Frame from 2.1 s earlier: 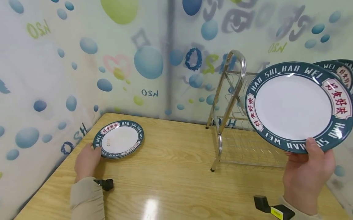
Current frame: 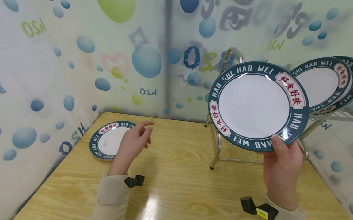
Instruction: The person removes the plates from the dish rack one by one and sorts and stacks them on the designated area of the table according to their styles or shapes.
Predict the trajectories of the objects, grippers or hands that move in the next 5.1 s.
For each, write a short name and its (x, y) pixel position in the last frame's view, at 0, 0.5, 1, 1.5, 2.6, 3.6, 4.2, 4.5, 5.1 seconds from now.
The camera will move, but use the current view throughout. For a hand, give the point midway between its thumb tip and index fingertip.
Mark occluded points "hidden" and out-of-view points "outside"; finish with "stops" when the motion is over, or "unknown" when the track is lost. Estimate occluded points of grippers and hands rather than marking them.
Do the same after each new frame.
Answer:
large white plate with teal lettered rim: (256, 106) (243, 109) (232, 111) (217, 117) (195, 121) (182, 116) (163, 107) (156, 106) (147, 108)
left hand: (150, 125) (165, 129) (170, 132) (177, 137) (169, 138) (158, 130) (142, 120) (136, 118) (130, 117)
right hand: (274, 128) (260, 131) (249, 132) (236, 135) (217, 136) (226, 130) (239, 128) (247, 127) (254, 126)

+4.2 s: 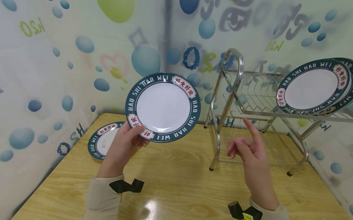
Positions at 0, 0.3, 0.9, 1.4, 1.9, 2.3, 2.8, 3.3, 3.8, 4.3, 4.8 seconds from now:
large white plate with teal lettered rim: (163, 108) (155, 107) (146, 109) (139, 110) (136, 111) (127, 111) (116, 112) (113, 114) (110, 116) (111, 116) (110, 121)
small white plate with teal lettered rim: (312, 87) (312, 87) (312, 87) (312, 87) (312, 87) (312, 87) (312, 87) (312, 87) (311, 87) (308, 86) (301, 85)
left hand: (141, 121) (135, 118) (129, 117) (120, 117) (115, 117) (104, 117) (95, 119) (91, 120) (89, 122) (93, 123) (93, 128)
right hand: (239, 128) (246, 127) (253, 127) (275, 126) (297, 129) (305, 126) (336, 112) (340, 97) (336, 93) (337, 90) (316, 97)

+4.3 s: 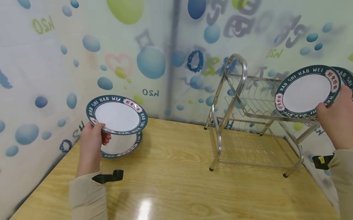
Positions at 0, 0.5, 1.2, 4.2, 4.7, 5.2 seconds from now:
large white plate with teal lettered rim: (117, 115) (115, 120) (117, 128) (115, 136) stops
small white plate with teal lettered rim: (307, 92) (301, 90) (305, 90) (315, 87) (319, 84) (325, 83)
left hand: (99, 121) (98, 126) (99, 127) (86, 144) (85, 145) (86, 146)
right hand: (332, 96) (313, 103) (317, 104) (339, 92) (341, 99) (334, 100)

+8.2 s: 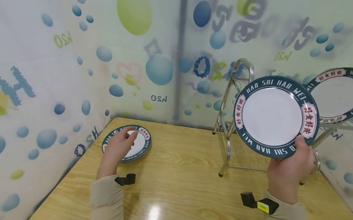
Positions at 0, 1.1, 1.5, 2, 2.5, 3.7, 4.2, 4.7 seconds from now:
small white plate with teal lettered rim: hidden (250, 119) (242, 122) (225, 125) (207, 133) (188, 131) (182, 131) (179, 134)
left hand: (135, 130) (163, 132) (168, 132) (182, 137) (181, 142) (165, 127) (162, 127) (162, 130)

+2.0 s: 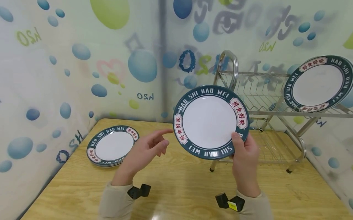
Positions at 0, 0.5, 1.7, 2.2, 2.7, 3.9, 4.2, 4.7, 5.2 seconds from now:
small white plate with teal lettered rim: (210, 122) (193, 131) (174, 130) (168, 129) (165, 133) (167, 143) (167, 143) stops
left hand: (167, 136) (166, 141) (150, 127) (147, 127) (148, 130) (151, 139) stops
right hand: (231, 128) (213, 132) (210, 130) (219, 128) (224, 127) (282, 122) (288, 123) (302, 122) (338, 111)

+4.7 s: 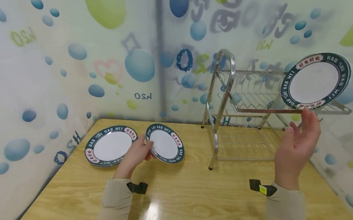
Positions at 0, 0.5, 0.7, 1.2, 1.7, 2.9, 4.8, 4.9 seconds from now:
small white plate with teal lettered rim: (165, 144) (165, 145) (165, 146) (164, 146) (163, 147) (167, 151) stops
small white plate with teal lettered rim: (315, 82) (315, 82) (315, 82) (315, 82) (315, 82) (308, 81) hidden (329, 68)
left hand: (149, 141) (150, 142) (150, 142) (149, 142) (149, 143) (148, 149) (146, 144) (147, 143)
right hand: (298, 119) (334, 108) (342, 102) (349, 91) (341, 92) (329, 94) unknown

